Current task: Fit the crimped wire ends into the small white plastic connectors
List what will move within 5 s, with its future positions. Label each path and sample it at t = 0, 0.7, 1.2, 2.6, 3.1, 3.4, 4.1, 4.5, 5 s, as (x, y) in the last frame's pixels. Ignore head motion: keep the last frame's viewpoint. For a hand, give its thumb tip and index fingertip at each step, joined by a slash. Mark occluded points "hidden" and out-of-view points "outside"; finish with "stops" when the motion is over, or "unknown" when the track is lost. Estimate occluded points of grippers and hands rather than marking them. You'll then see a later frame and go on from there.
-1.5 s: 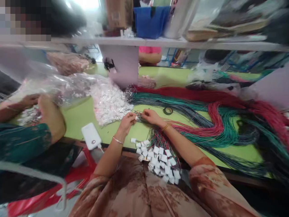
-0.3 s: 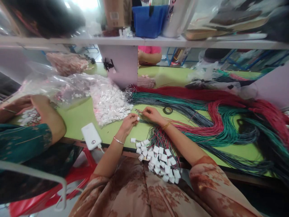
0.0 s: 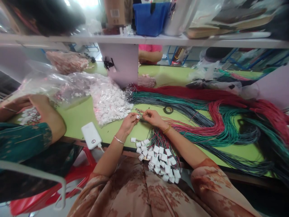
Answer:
small white plastic connector: (138, 117) (138, 117) (139, 119) (139, 118) (138, 118) (138, 118) (138, 117) (139, 118) (157, 134)
left hand: (138, 116)/(137, 115) (138, 116)/(136, 115) (140, 117)/(138, 117) (139, 117)/(138, 117) (139, 117)/(138, 117) (139, 116)/(138, 116) (138, 116)/(138, 116) (140, 117)/(139, 117) (159, 136)/(161, 134)

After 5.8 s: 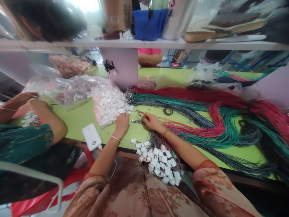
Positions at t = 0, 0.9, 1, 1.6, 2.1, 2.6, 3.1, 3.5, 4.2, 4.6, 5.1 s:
small white plastic connector: (127, 115) (136, 116) (136, 116) (136, 116) (138, 118) (136, 120) (137, 118) (137, 118) (138, 119) (138, 121) (139, 121)
left hand: (128, 119)/(130, 118) (135, 116)/(135, 115) (136, 117)/(135, 115) (136, 117)/(135, 115) (138, 119)/(136, 117) (136, 120)/(136, 119) (137, 117)/(135, 116) (137, 117)/(136, 116) (140, 118)/(138, 118) (140, 119)/(138, 119) (141, 119)/(140, 120)
right hand: (143, 119)/(144, 120) (142, 120)/(142, 120) (142, 120)/(143, 120) (142, 120)/(142, 121) (140, 120)/(141, 122) (144, 117)/(144, 118) (141, 115)/(142, 116) (142, 119)/(145, 121) (141, 119)/(142, 122) (147, 115)/(147, 116) (144, 114)/(146, 114)

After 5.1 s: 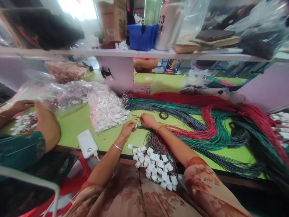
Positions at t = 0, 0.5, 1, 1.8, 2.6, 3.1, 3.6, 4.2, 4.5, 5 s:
small white plastic connector: (136, 126) (136, 125) (135, 124) (136, 125) (138, 126) (160, 153) stops
left hand: (137, 124)/(136, 125) (137, 124)/(135, 124) (136, 123)/(135, 123) (137, 124)/(137, 123) (139, 125)/(139, 124) (151, 137)/(154, 137) (123, 126)/(125, 125) (133, 119)/(133, 118) (135, 120)/(134, 120) (135, 120)/(136, 119)
right hand: (141, 119)/(143, 119) (139, 118)/(139, 119) (141, 124)/(142, 126) (140, 125)/(141, 126) (140, 123)/(141, 126) (139, 129)/(139, 129) (139, 127)/(138, 128) (137, 123)/(138, 126) (138, 124)/(140, 127) (140, 125)/(145, 125)

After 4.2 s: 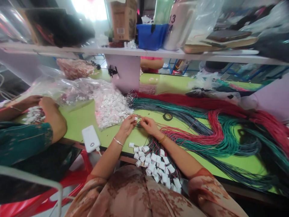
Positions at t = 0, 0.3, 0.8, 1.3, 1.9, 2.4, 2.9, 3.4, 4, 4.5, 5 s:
left hand: (137, 117)/(136, 117) (138, 119)/(138, 118) (138, 119)/(140, 118) (139, 119)/(139, 118) (138, 123)/(138, 123) (139, 122)/(139, 122) (138, 120)/(137, 120) stops
right hand: (140, 122)/(141, 125) (141, 123)/(143, 126) (143, 124)/(148, 124) (139, 121)/(143, 124) (146, 123)/(146, 124) (144, 122)/(144, 122) (142, 121)/(144, 122) (142, 121)/(145, 124) (141, 119)/(142, 122) (143, 115)/(143, 117) (144, 121)/(145, 123)

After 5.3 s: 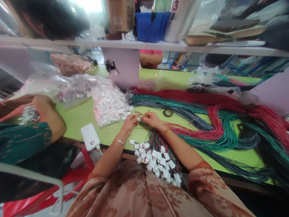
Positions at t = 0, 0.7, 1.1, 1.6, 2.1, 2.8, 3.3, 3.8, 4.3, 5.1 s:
black tape roll: (168, 113) (169, 112) (160, 111) (145, 122) (144, 120) (145, 113) (145, 113) (145, 115) stops
small white plastic connector: (138, 119) (141, 123) (141, 124) (138, 122) (139, 123) (140, 125) hidden hidden hidden hidden
left hand: (139, 118)/(138, 118) (143, 121)/(139, 122) (143, 123)/(143, 124) (143, 121)/(142, 122) (143, 119)/(140, 121) (146, 124)/(144, 123) (145, 121)/(142, 121) (142, 123)/(141, 125) (145, 122)/(142, 123) (145, 121)/(142, 124)
right hand: (143, 119)/(145, 121) (154, 111)/(154, 112) (160, 114)/(161, 116) (145, 125)/(149, 127) (147, 128)/(144, 124) (143, 116)/(146, 112) (145, 115)/(150, 112) (146, 116)/(151, 113) (148, 114)/(151, 110) (147, 117)/(151, 111)

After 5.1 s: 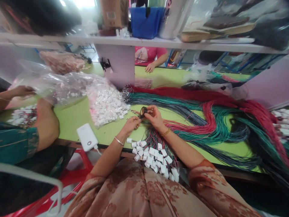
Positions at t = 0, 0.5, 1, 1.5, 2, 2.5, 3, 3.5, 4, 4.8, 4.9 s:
black tape roll: (143, 113) (144, 115) (143, 125) (145, 119) (148, 117) (148, 133) (153, 139) (169, 109) (167, 110) stops
left hand: (143, 120)/(139, 123) (140, 120)/(139, 124) (138, 119)/(135, 122) (143, 123)/(139, 126) (142, 121)/(139, 125) (145, 123)/(140, 128) (145, 122)/(141, 125) (157, 137)/(152, 138) (163, 147)/(161, 146) (120, 119)/(124, 117) (120, 119)/(123, 118)
right hand: (144, 115)/(148, 109) (149, 116)/(146, 114) (142, 130)/(142, 125) (141, 116)/(142, 115) (150, 115)/(153, 114) (145, 126)/(147, 128) (146, 139)/(147, 142) (165, 111)/(164, 109) (143, 125)/(142, 126) (137, 120)/(136, 121) (135, 120)/(134, 121)

